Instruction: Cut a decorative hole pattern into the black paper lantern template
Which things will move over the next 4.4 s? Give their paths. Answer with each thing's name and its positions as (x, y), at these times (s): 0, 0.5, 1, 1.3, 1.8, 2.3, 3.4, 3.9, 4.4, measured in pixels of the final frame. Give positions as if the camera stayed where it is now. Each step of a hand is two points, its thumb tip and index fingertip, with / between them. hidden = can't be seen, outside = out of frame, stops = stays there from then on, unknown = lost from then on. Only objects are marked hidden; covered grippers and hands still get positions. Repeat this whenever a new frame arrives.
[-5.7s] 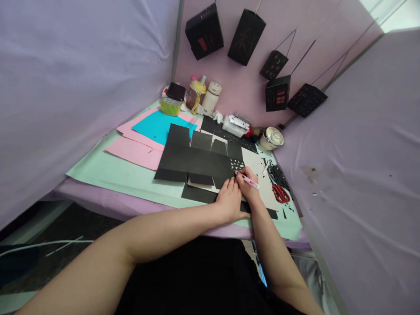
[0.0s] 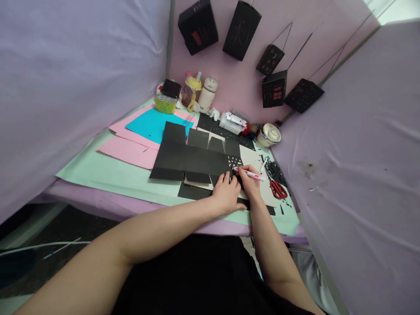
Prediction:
pink craft knife: (250, 174) (251, 173) (240, 170) (269, 164) (286, 170) (246, 162) stops
left hand: (248, 207)/(239, 181) (249, 207)/(239, 182) (248, 207)/(240, 182) (248, 208)/(239, 182) (251, 199)/(237, 186) (235, 189)/(228, 175) (232, 188)/(227, 173) stops
right hand: (240, 169)/(239, 171) (242, 166)/(241, 166) (231, 166)/(234, 160) (262, 156)/(267, 154) (277, 160)/(269, 159) (237, 162)/(235, 163) stops

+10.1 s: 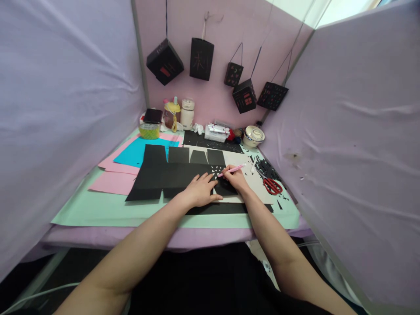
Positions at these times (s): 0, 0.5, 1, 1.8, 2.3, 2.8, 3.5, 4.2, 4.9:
pink craft knife: (232, 171) (232, 171) (241, 168) (237, 166) (236, 166) (237, 168) (228, 170) stops
right hand: (224, 173)/(223, 173) (224, 173)/(223, 174) (234, 162)/(233, 158) (226, 165)/(227, 163) (225, 165)/(226, 163) (230, 163)/(228, 162) (218, 170)/(220, 174) stops

